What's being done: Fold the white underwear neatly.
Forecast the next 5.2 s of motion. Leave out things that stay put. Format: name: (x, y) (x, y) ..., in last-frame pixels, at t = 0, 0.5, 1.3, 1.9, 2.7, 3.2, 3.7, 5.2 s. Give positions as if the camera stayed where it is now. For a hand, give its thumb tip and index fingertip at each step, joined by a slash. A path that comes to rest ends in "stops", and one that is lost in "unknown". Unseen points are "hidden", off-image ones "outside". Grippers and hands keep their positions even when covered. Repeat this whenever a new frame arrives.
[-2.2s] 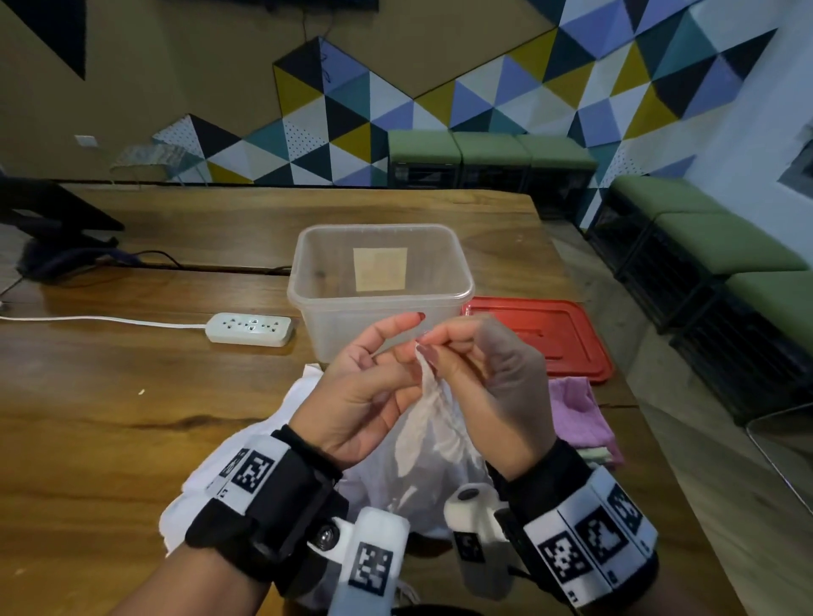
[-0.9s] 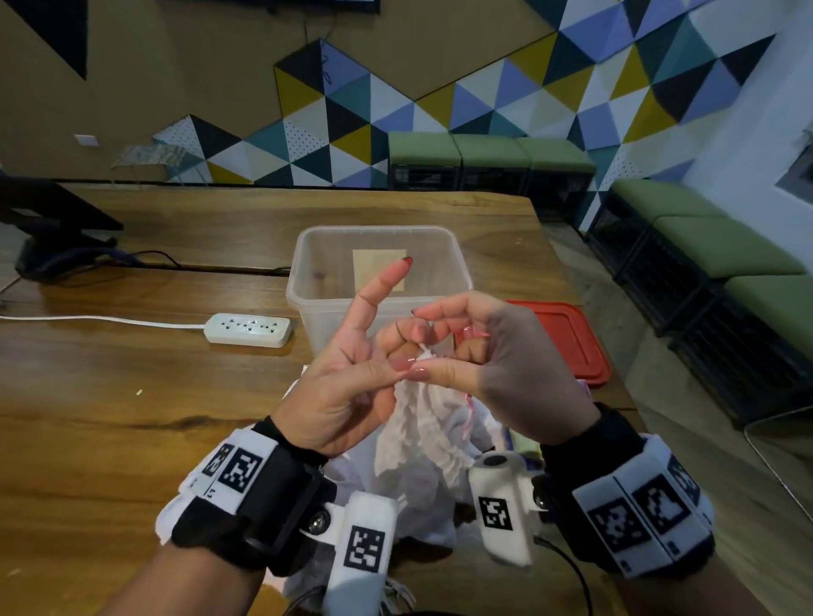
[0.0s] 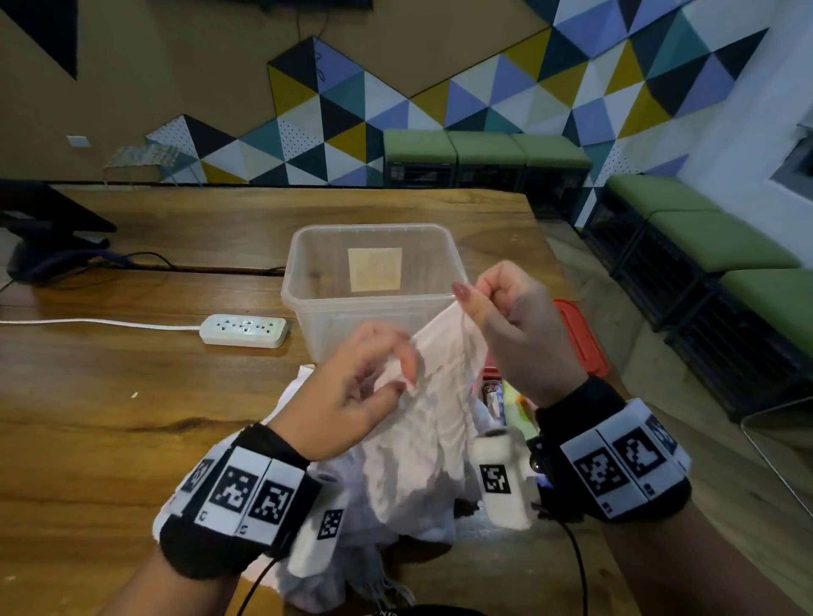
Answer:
white ribbed cloth with pink trim (underwear): (426, 419) (450, 392) (486, 361) (476, 370) (508, 444) (483, 419) (487, 440) (437, 485)
left hand: (406, 385)/(418, 380) (428, 361)/(428, 354) (467, 369)/(438, 355) (410, 313)/(407, 282) (531, 386)/(497, 361) (470, 330)/(462, 320) (494, 422)/(480, 390) (456, 454)/(443, 427)
right hand: (457, 281)/(477, 306) (492, 244)/(517, 270) (555, 210)/(570, 245) (688, 156)/(672, 201) (528, 315)/(546, 320) (518, 335)/(518, 329) (569, 306)/(560, 302) (432, 414)/(431, 413)

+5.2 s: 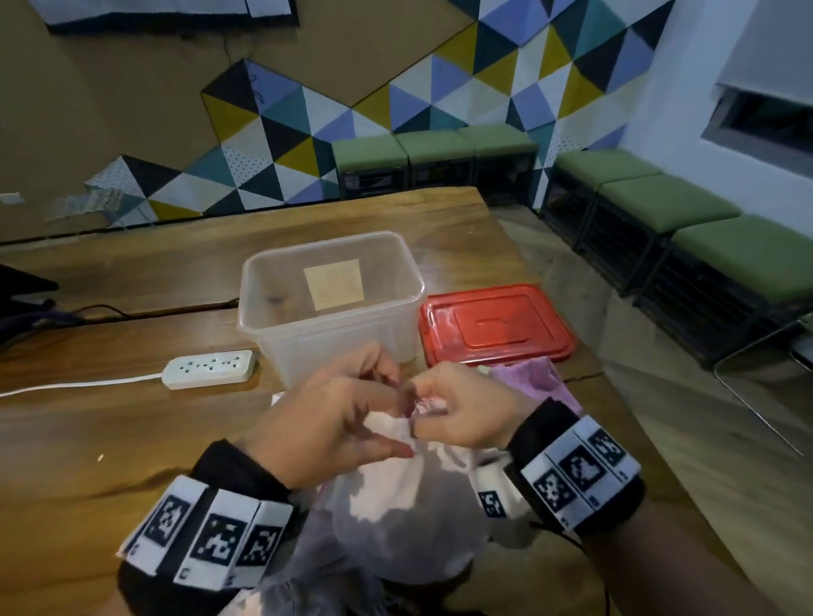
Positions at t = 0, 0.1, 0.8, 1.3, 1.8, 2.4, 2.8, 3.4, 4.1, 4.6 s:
white ribbed cloth with pink trim (underwear): (409, 495) (408, 486) (407, 479) (402, 472) (407, 466) (401, 322) (392, 269) (402, 386) (405, 381) (384, 412)
left hand: (420, 462)/(404, 437) (396, 458)/(378, 438) (412, 443)/(410, 385) (396, 386)/(408, 389) (386, 363)/(408, 357) (112, 156)/(116, 138) outside (191, 225)/(194, 216) (167, 258)/(175, 253) (124, 274)/(122, 258)
right hand: (398, 423)/(398, 423) (409, 395)/(416, 404) (433, 365)/(427, 380) (446, 348)/(438, 364) (420, 350)/(418, 360) (662, 165)/(624, 152) (648, 135)/(657, 112) (563, 214)/(564, 250) (627, 217)/(586, 246) (547, 324)/(552, 309)

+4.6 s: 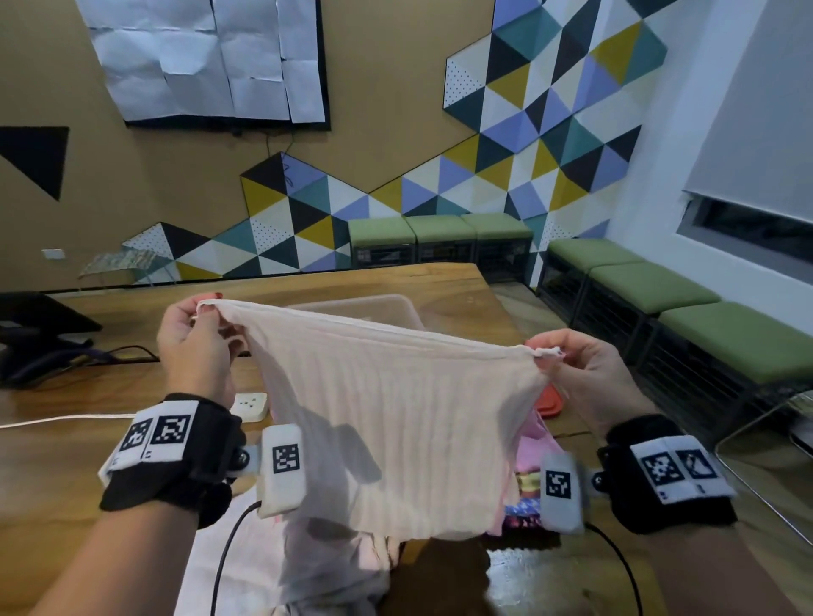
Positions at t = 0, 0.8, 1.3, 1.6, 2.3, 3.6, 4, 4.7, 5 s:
white ribbed cloth with pink trim (underwear): (394, 425) (424, 427) (426, 423) (429, 407) (416, 405) (446, 382) (430, 317) (423, 380) (407, 422)
left hand: (209, 306)/(213, 294) (414, 319)/(407, 348) (428, 328)/(444, 336) (341, 309)/(341, 302) (295, 331)/(292, 335) (411, 364)/(411, 329) (398, 272)/(403, 228) (408, 285)/(421, 236) (368, 290)/(352, 279)
right hand: (525, 364)/(527, 351) (496, 354)/(494, 352) (444, 355)/(447, 351) (544, 306)/(553, 299) (578, 299)/(574, 302) (494, 292)/(482, 258) (515, 218)/(523, 201) (502, 277)/(424, 308) (419, 398)/(397, 388)

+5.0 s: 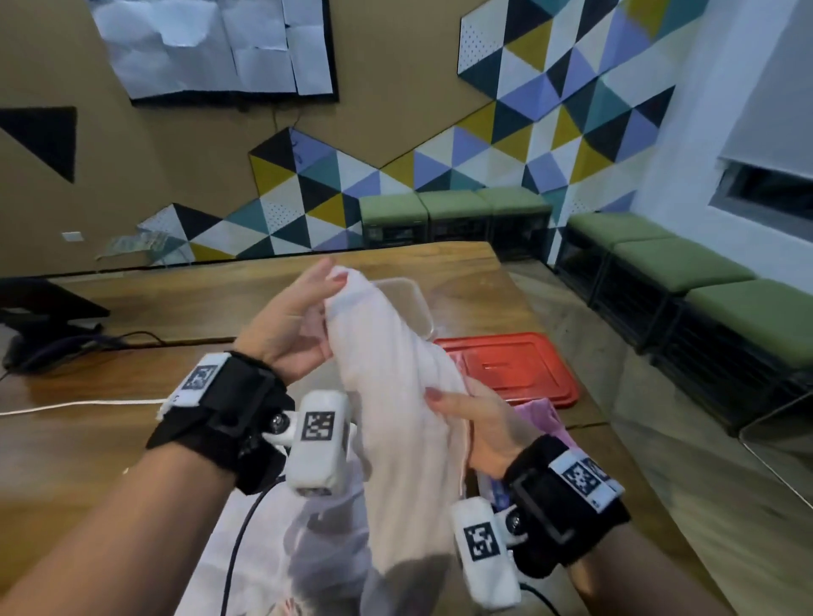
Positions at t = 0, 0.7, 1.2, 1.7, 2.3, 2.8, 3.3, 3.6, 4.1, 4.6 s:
white ribbed cloth with pink trim (underwear): (404, 425) (419, 406) (420, 444) (409, 411) (403, 416) (417, 418) (410, 421) (408, 485) (405, 464) (400, 480)
left hand: (358, 281)/(347, 266) (379, 366)/(353, 269) (406, 392)/(385, 333) (382, 438)/(387, 412) (376, 409)/(380, 372) (368, 359)/(381, 332) (383, 467)/(378, 440) (395, 563)/(389, 537) (379, 487)/(381, 480) (378, 444)/(365, 431)
right hand: (415, 402)/(395, 386) (462, 329)/(457, 334) (444, 373)/(459, 307) (454, 415)/(440, 386) (438, 424)/(436, 369) (452, 351)/(449, 331) (476, 445)/(456, 416) (466, 514)/(445, 500) (455, 501)/(449, 493) (421, 467)/(432, 438)

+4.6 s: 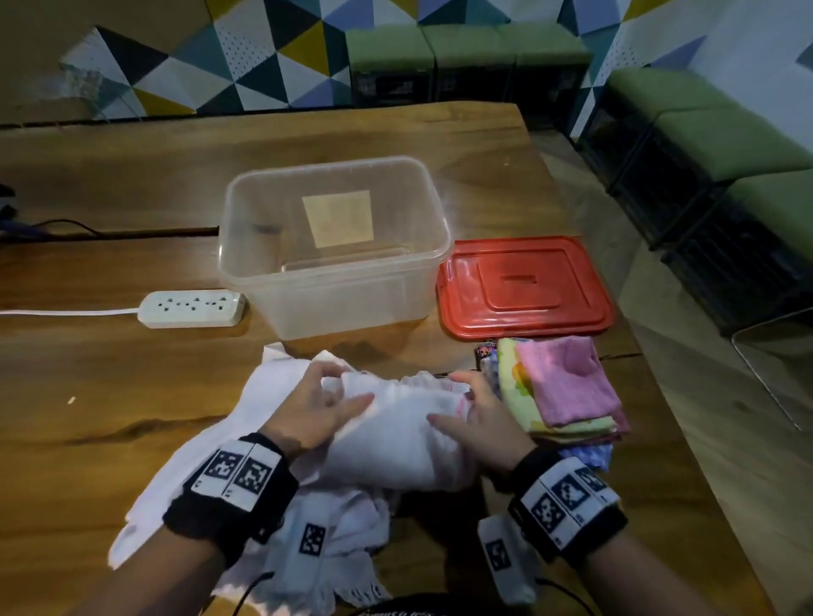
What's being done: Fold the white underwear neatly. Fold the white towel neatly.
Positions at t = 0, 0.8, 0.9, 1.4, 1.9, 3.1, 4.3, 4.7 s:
white ribbed cloth with pink trim (underwear): (400, 432) (390, 426) (395, 433) (454, 550) (578, 558) (574, 537) (620, 515) (620, 515)
white towel: (229, 438) (229, 438) (229, 438) (229, 438) (229, 438) (229, 438) (248, 461) (354, 437)
left hand: (373, 392)/(356, 373) (371, 405)/(347, 378) (376, 414)/(352, 402) (435, 526)/(443, 497) (554, 543)/(556, 505) (537, 517)/(519, 480) (355, 465)/(342, 461) (268, 389)/(264, 374)
right hand: (426, 418)/(439, 378) (396, 466)/(403, 405) (401, 470)/(412, 408) (509, 539)/(488, 479) (630, 508)/(650, 490) (642, 523)/(661, 548) (358, 450)/(359, 493) (436, 369)/(386, 382)

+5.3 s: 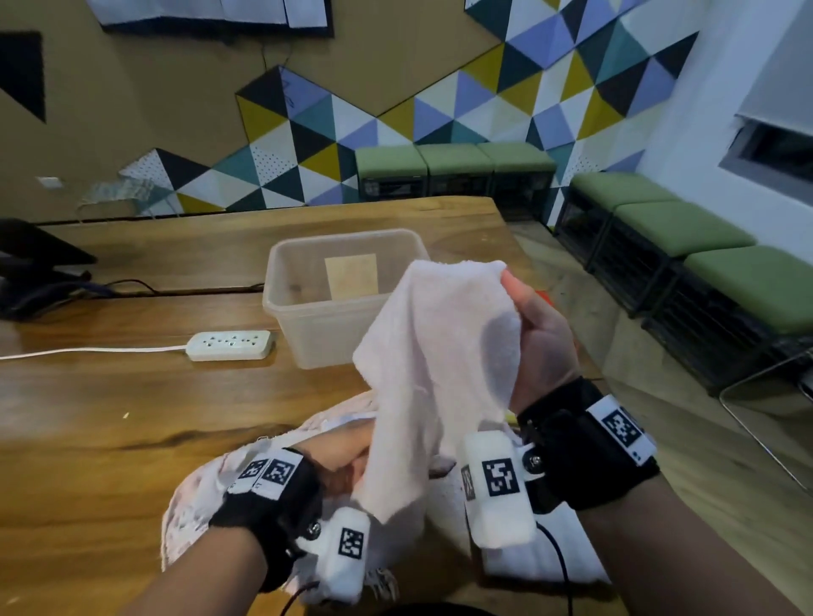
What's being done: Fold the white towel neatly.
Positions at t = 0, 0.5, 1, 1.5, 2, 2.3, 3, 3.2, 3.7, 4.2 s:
white towel: (438, 368) (406, 387) (376, 342) (357, 452) (352, 464) (354, 461) (339, 454) (345, 467) (342, 473) (340, 481)
left hand: (403, 420)/(408, 431) (343, 345)/(360, 333) (265, 238)/(220, 188) (299, 515)/(291, 437) (287, 443)/(278, 415) (298, 369)/(281, 369) (260, 431)/(281, 418) (257, 439)/(261, 418) (267, 424)/(272, 420) (249, 409)/(242, 400)
right hand: (511, 276)/(466, 276) (480, 326)/(453, 305) (498, 271)/(482, 224) (444, 487)/(445, 491) (430, 431)/(430, 422) (430, 369)/(445, 357) (420, 407)/(409, 390) (425, 394)/(415, 380) (415, 372)/(418, 375) (405, 380)/(410, 381)

